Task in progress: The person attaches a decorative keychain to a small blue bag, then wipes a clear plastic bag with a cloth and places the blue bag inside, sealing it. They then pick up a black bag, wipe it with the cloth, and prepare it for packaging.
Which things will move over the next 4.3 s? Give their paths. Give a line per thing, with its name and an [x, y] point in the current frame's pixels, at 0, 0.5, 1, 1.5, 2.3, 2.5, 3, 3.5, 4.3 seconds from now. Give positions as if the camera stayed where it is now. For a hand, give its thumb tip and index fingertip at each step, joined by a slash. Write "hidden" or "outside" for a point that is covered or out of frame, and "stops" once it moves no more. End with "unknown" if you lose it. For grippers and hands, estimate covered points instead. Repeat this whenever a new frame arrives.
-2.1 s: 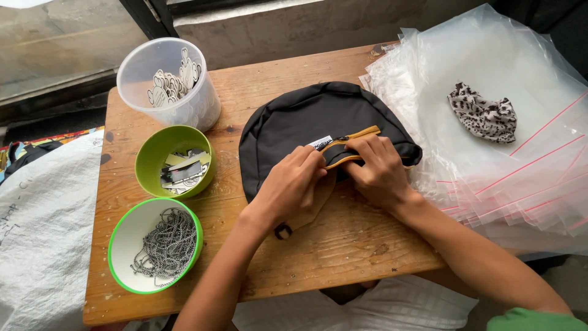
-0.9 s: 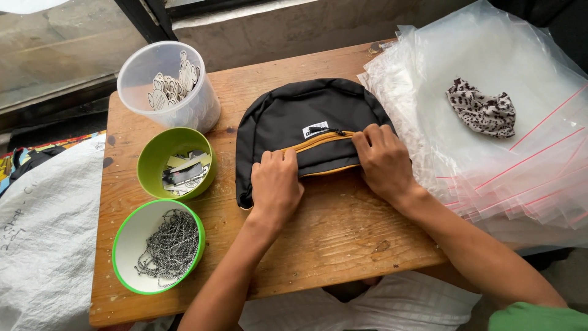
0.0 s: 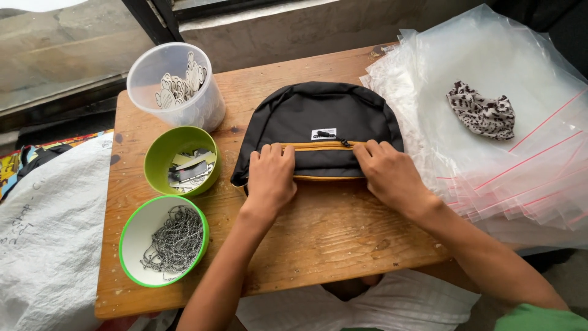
black bag with mustard zipper: [322, 134] [349, 189] [353, 186] [354, 188] [351, 184] [352, 183] [351, 184] [346, 183] [343, 178]
black-and-white patterned cloth: [481, 113] [481, 113] [481, 113] [477, 105] [290, 131] [297, 147] [291, 143] [297, 151] [297, 214]
left hand: [282, 176]/[288, 155] [305, 186]/[294, 161] [310, 173]/[306, 148] [294, 152]/[286, 163] [286, 150]/[280, 156] [285, 151]/[281, 155] [285, 149]/[280, 154] [284, 150]/[279, 153] [286, 164]/[280, 169]
right hand: [379, 170]/[363, 153] [342, 236]/[341, 205] [364, 199]/[358, 168] [477, 101]/[475, 95] [300, 142]/[293, 135] [300, 149]/[296, 146] [297, 147]/[293, 138] [304, 157]/[295, 149] [312, 212]/[306, 211]

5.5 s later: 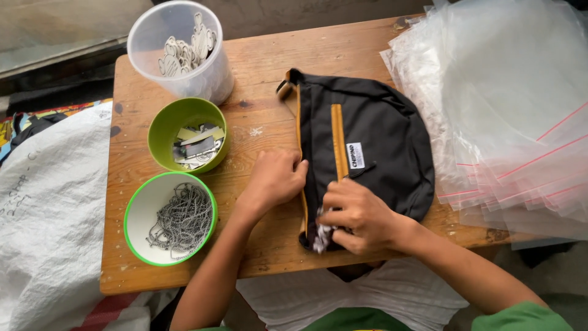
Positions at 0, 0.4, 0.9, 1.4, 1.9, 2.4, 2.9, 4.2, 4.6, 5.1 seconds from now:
black bag with mustard zipper: [361, 161] [359, 167] [360, 165] [359, 166] [358, 170] [355, 173] [358, 166] [360, 172] stops
black-and-white patterned cloth: [325, 234] [380, 110] [328, 105] [338, 101] [393, 138] [403, 206] [356, 233] [388, 111] [334, 115] [337, 111]
left hand: [310, 162]/[294, 176] [340, 161]/[339, 136] [352, 158]/[345, 140] [353, 158]/[347, 135] [353, 163]/[357, 138] [353, 163]/[356, 138] [352, 161]/[354, 135] [354, 168]/[359, 142] stops
right hand: [336, 225]/[332, 226] [380, 125]/[376, 95] [342, 109]/[329, 94] [352, 109]/[339, 96] [409, 144]/[405, 134] [420, 214]/[410, 207] [385, 245]/[358, 230] [399, 119]/[400, 111] [351, 121]/[351, 115] [356, 103]/[353, 99]

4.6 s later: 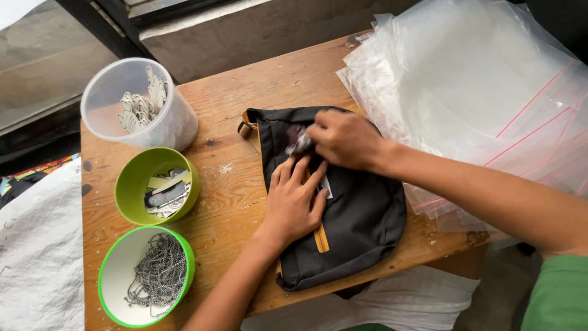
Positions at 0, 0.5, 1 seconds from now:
black-and-white patterned cloth: [300, 141] [303, 136] [417, 130]
left hand: [326, 191]/[326, 166] [326, 192]/[326, 165] [374, 169]/[358, 174]
right hand: [319, 143]/[317, 138] [321, 125]/[316, 122] [419, 137]/[418, 121]

